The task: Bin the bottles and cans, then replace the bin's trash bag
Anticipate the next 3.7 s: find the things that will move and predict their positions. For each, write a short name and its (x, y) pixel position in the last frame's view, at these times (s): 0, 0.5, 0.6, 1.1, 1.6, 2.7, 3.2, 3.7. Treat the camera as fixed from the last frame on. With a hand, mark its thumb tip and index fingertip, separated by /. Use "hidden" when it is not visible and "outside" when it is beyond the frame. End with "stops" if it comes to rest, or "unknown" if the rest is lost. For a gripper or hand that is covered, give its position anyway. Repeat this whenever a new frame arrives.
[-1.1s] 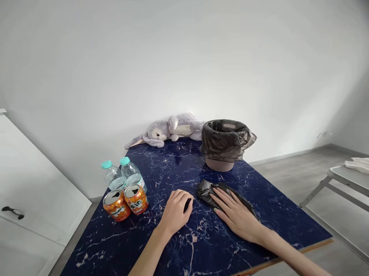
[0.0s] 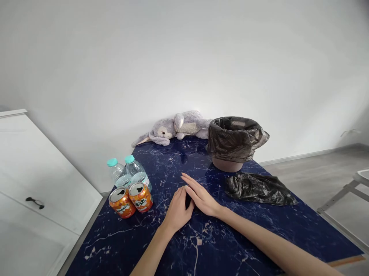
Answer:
left hand: (192, 199)/(194, 190) (188, 191)/(191, 190) (188, 191)/(191, 192) (186, 191)/(188, 195) (186, 192)/(186, 197) (186, 194)/(186, 197) (186, 195)/(189, 192) (182, 193)/(177, 182)
right hand: (187, 189)/(180, 177) (182, 187)/(176, 185) (182, 187)/(176, 186) (182, 187)/(175, 185) (184, 187)/(176, 185) (185, 188)/(176, 183) (184, 190)/(176, 183) (202, 163)/(186, 152)

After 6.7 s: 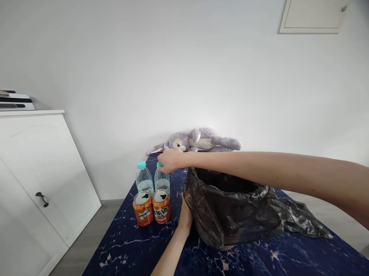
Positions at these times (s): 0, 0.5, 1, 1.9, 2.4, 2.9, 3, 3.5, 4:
taupe plastic bin: hidden hidden (226, 205) (223, 211) stops
clear bottle with teal cap: (162, 179) (179, 125) (220, 156) hidden hidden hidden hidden hidden hidden
clear bottle with teal cap: (145, 179) (145, 179) (145, 179) (145, 179) (145, 179) (151, 179) (154, 171) (214, 135) (232, 169)
right hand: (158, 171)/(167, 169) (178, 101)/(183, 101) (213, 146)/(216, 134) (196, 168)/(201, 173) (140, 171)/(134, 166) (148, 170)/(143, 167) (152, 158)/(149, 155) (241, 123)/(236, 111) (244, 164)/(233, 156)

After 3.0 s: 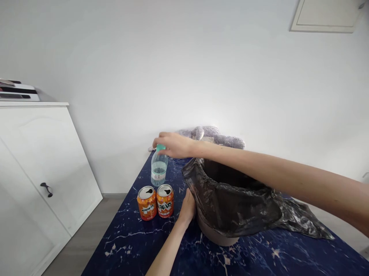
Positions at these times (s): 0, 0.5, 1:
clear bottle with teal cap: (159, 166) (225, 130) (244, 165)
right hand: (158, 153)/(155, 149) (255, 118)/(251, 106) (255, 160)/(244, 152)

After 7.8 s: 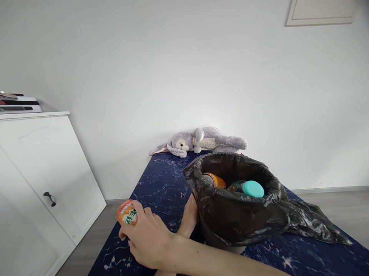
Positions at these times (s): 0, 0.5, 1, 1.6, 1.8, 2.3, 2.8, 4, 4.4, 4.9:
taupe plastic bin: (232, 212) (232, 215) (232, 212) (233, 212) (241, 206) stops
black bin liner bag: (235, 205) (235, 205) (235, 205) (231, 201) (231, 201) (251, 190) (283, 172) (252, 158) (254, 157) (250, 156)
orange soda can: (128, 215) (221, 145) (220, 176) (220, 176) (220, 176) (220, 176) (220, 176) hidden hidden hidden
left hand: (202, 191)/(206, 189) (198, 190)/(205, 187) (202, 194)/(207, 193) (197, 188)/(199, 180) (193, 190)/(196, 181) (193, 155)/(196, 163) (213, 142)/(192, 145) (194, 152)/(185, 153) (193, 139)/(192, 148) (164, 156)/(173, 154)
right hand: (130, 243)/(123, 236) (219, 157)/(208, 141) (263, 154)/(251, 149) (276, 185)/(265, 184) (277, 183)/(260, 183) (289, 141)/(273, 133) (345, 104)/(339, 100) (315, 115)/(284, 142) (307, 131)/(302, 144) (349, 106)/(311, 128)

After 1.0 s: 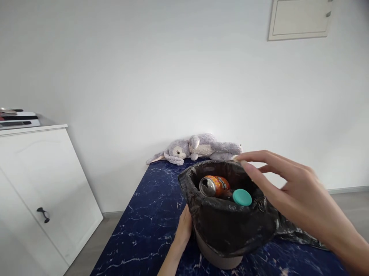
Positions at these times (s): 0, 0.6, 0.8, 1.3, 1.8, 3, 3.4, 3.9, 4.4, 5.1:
taupe plastic bin: (224, 224) (225, 223) (232, 217) stops
black bin liner bag: (227, 212) (226, 211) (226, 211) (240, 200) (267, 182) (242, 167) (243, 167) (238, 166) (222, 174) (244, 172)
left hand: (196, 205)/(202, 203) (191, 199)/(194, 190) (187, 201)/(192, 192) (183, 168)/(187, 174) (199, 156)/(181, 159) (185, 164)/(178, 165) (183, 152)/(183, 160) (155, 170)/(162, 168) (188, 174)/(178, 175) (205, 149)/(203, 154)
right hand: (244, 167)/(236, 161) (267, 194)/(258, 192) (268, 191)/(254, 191) (271, 151)/(260, 142) (310, 120)/(308, 115) (293, 126)/(269, 151) (287, 141)/(286, 153) (323, 117)/(292, 137) (259, 141)/(239, 144) (277, 126)/(258, 132)

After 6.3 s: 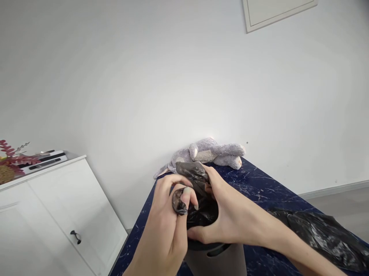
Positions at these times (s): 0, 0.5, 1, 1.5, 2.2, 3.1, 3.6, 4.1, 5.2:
black bin liner bag: (197, 198) (198, 216) (200, 210) (208, 224) (208, 208) (204, 210) (206, 212) (208, 216) (203, 179)
left hand: (190, 198)/(197, 213) (234, 228)/(220, 197) (211, 227)/(195, 192) (200, 212)/(206, 216) (204, 203)/(198, 192) (199, 175)/(197, 183) (180, 182)/(177, 185) (187, 182)/(187, 191) (164, 208)/(167, 208)

